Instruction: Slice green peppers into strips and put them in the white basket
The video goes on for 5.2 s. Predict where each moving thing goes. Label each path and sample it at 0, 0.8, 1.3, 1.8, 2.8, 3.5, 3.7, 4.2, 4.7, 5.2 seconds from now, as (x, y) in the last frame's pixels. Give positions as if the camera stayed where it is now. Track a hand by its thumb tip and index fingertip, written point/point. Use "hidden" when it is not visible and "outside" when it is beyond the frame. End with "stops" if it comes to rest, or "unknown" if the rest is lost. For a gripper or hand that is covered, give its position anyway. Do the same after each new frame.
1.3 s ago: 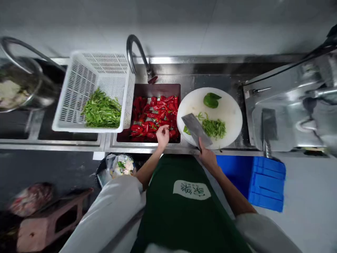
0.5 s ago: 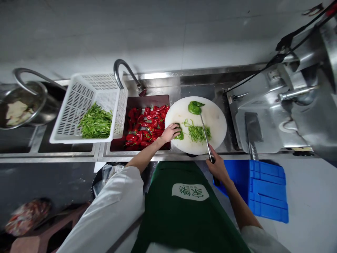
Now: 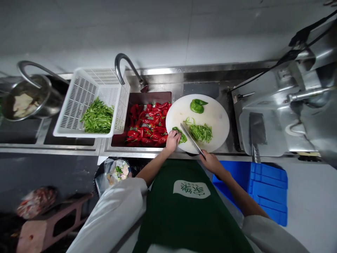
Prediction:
steel cleaver with black handle: (196, 133) (181, 130) (182, 130) (188, 129) (186, 127) (187, 130) (182, 122) (184, 126) stops

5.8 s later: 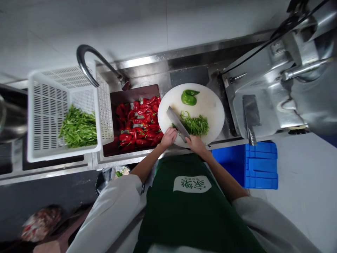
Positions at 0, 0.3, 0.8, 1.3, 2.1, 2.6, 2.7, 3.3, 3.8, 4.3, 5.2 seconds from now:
steel cleaver with black handle: (179, 124) (182, 126) (180, 129) (180, 125) (204, 120) (212, 126) (213, 126) (215, 126) (220, 128) (220, 129) (216, 123)
pile of green pepper strips: (196, 125) (196, 125) (196, 125) (196, 125) (189, 126) (191, 126) stops
green pepper scraps: hidden hidden hidden hidden hidden hidden hidden hidden (179, 118) (177, 116) (109, 192)
left hand: (177, 134)/(179, 133) (175, 130)/(177, 129) (177, 130)/(178, 130) (176, 130)/(178, 130) (175, 121)/(175, 119) (180, 118)/(181, 119) (180, 116)/(180, 115) (178, 122)/(179, 122) (179, 126)/(183, 122) (177, 119)/(179, 119) (112, 187)/(107, 192)
right hand: (188, 138)/(189, 140) (191, 140)/(193, 142) (191, 143)/(193, 144) (191, 138)/(193, 140) (210, 137)/(210, 139) (218, 144)/(218, 146) (218, 144)/(218, 146) (221, 143)/(221, 147) (225, 146)/(224, 149) (224, 146)/(223, 149) (221, 140)/(222, 142)

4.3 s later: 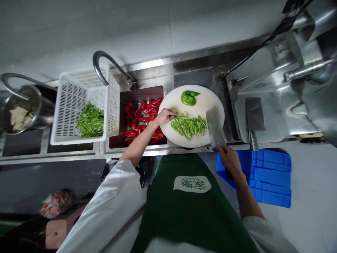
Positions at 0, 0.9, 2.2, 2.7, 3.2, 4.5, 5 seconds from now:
steel cleaver with black handle: (216, 129) (213, 123) (197, 134) (90, 126) hidden (220, 144) (159, 137)
pile of green pepper strips: (189, 126) (189, 126) (193, 119) (74, 118) hidden hidden hidden
green pepper scraps: (174, 115) (108, 179) hidden hidden hidden hidden hidden
left hand: (174, 117)/(176, 118) (111, 175)/(106, 179) (201, 122)/(198, 115) (79, 114)/(75, 112) (102, 120)/(108, 117) (191, 129)/(189, 122) (160, 127)/(159, 116)
right hand: (219, 147)/(218, 150) (216, 141)/(218, 143) (193, 145)/(197, 150) (97, 137)/(105, 137) unknown

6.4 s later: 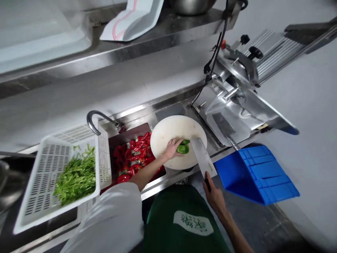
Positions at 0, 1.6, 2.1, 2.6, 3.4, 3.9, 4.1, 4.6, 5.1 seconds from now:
steel cleaver with black handle: hidden (192, 152) (216, 140) (208, 131) (192, 135) (189, 139) (185, 137) (184, 139) (178, 139)
large green pepper section: (183, 147) (181, 152) (178, 146) (176, 140) (179, 144) (178, 147) stops
left hand: (182, 153)/(181, 139) (153, 173)/(154, 167) unknown

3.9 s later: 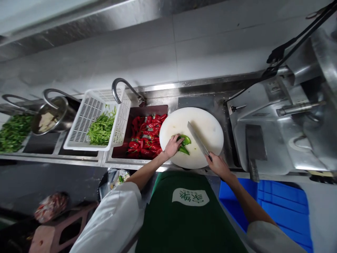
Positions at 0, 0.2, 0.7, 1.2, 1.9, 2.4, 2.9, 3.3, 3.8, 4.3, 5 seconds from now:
steel cleaver with black handle: (199, 141) (196, 136) (194, 138) (188, 134) (186, 136) (182, 131) (183, 132) (182, 134) (186, 140) (184, 137) (185, 144)
left hand: (180, 143)/(184, 138) (181, 144)/(186, 140) (186, 139)/(187, 139) (186, 139)/(186, 140) (185, 139)/(186, 141) (185, 139)/(185, 139) (182, 141)/(183, 141) stops
right hand: (206, 156)/(206, 157) (204, 151)/(205, 151) (203, 154)/(205, 155) (196, 149)/(197, 150) (193, 146)/(195, 148) (192, 146)/(194, 148) (192, 147)/(194, 148) (191, 148)/(193, 149) (196, 153)/(198, 155) (194, 152)/(196, 154) (193, 158)/(195, 160)

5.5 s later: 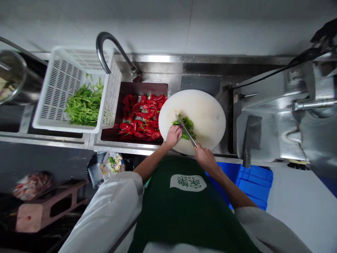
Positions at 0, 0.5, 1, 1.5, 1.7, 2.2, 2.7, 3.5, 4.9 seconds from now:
steel cleaver with black handle: (186, 130) (182, 125) (182, 124) (183, 124) (183, 130) (183, 125) (185, 127) stops
left hand: (182, 130)/(183, 130) (182, 131)/(183, 130) (181, 131)/(183, 130) (180, 132)/(181, 132) (181, 132)/(182, 132) (180, 130)/(172, 119) (179, 130)/(179, 125) (181, 138)/(182, 136) (166, 124)/(166, 124)
right hand: (195, 146)/(196, 147) (192, 143)/(192, 144) (190, 142)/(191, 142) (190, 140)/(191, 141) (192, 147)/(193, 148) (190, 140)/(191, 141) (191, 142)/(192, 143) (190, 142)/(190, 143) (191, 146)/(193, 146)

